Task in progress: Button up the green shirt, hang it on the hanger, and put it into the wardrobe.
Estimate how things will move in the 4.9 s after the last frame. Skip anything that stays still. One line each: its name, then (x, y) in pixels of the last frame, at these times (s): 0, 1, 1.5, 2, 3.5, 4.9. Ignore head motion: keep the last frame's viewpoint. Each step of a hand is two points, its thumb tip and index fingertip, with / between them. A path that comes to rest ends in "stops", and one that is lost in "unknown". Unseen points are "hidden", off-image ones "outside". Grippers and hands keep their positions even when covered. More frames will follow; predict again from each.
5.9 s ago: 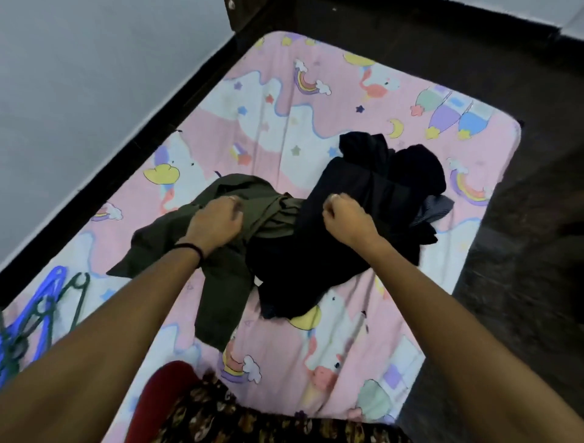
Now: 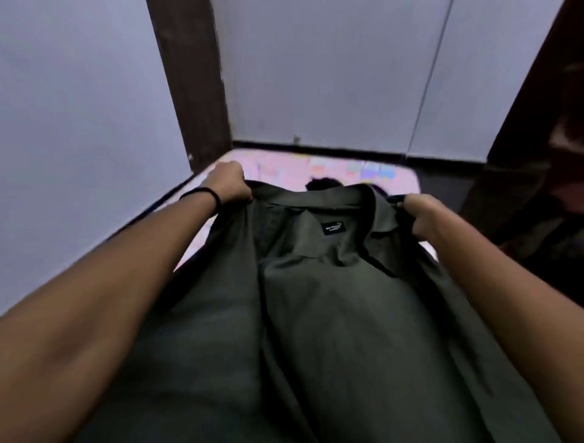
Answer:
olive green shirt: (319, 320) (300, 436) outside outside outside outside
right hand: (391, 209)/(380, 203) outside outside outside outside outside

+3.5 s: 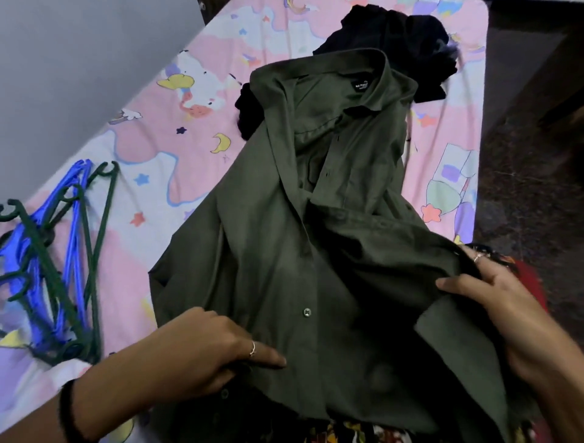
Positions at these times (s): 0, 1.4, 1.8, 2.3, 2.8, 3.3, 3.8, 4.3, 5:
olive green shirt: (315, 251) (325, 255) (328, 242) (324, 247) (318, 243) (317, 247) (321, 250) stops
left hand: (216, 374)/(281, 363) (344, 312)/(359, 290) (361, 324)/(379, 275) (360, 355)/(361, 280) (308, 326)/(320, 311) (299, 315)/(295, 307) (320, 319)/(321, 322) (319, 332)/(326, 322) (320, 326)/(324, 321)
right hand: (427, 279)/(417, 250) (371, 334)/(388, 303) (384, 320)/(375, 285) (346, 298)/(375, 294) (370, 313)/(379, 324) (347, 337)/(352, 341) (330, 327)/(334, 329) (344, 318)/(353, 317) (331, 322)/(336, 328)

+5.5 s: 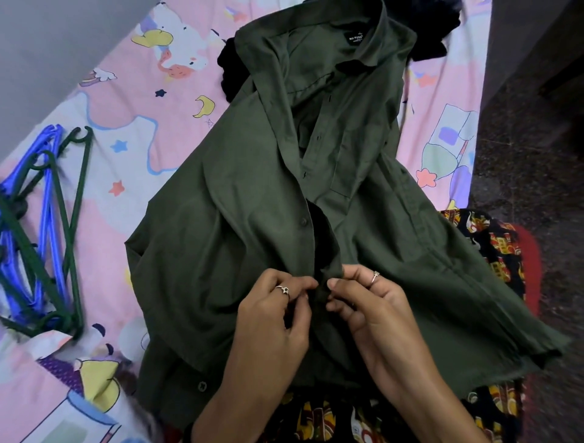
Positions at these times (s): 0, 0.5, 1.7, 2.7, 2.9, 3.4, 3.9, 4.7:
left hand: (306, 291)/(318, 277) (333, 314)/(334, 318) (318, 299)/(327, 290) (315, 292)/(322, 279) (317, 286)/(325, 278) (311, 283)/(317, 281) (324, 308)/(324, 294) (323, 247)/(313, 235)
right hand: (324, 285)/(324, 278) (340, 286)/(336, 277) (317, 297)/(331, 302) (319, 293)/(316, 297) (318, 289)/(319, 296) (321, 294)/(319, 297) (313, 259)/(337, 252) (342, 268)/(337, 255)

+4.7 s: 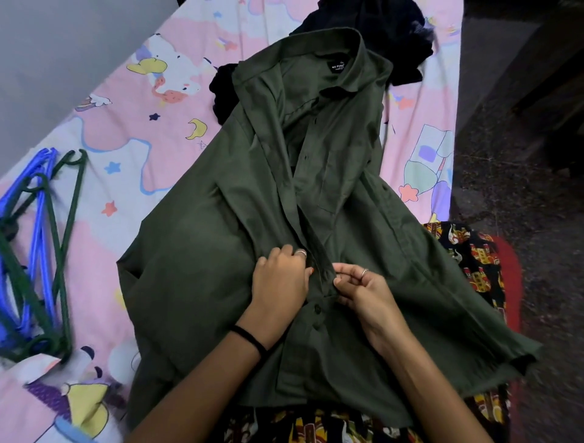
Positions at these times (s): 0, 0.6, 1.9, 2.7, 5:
olive green shirt: (301, 233) (301, 235) (301, 231) (301, 237) (342, 273)
left hand: (312, 261)/(302, 250) (316, 266)/(313, 265) (309, 253)/(312, 246) (315, 251)/(313, 245) unknown
right hand: (332, 282)/(326, 269) (327, 276)/(330, 281) (317, 252)/(322, 256) (325, 245)/(318, 251) unknown

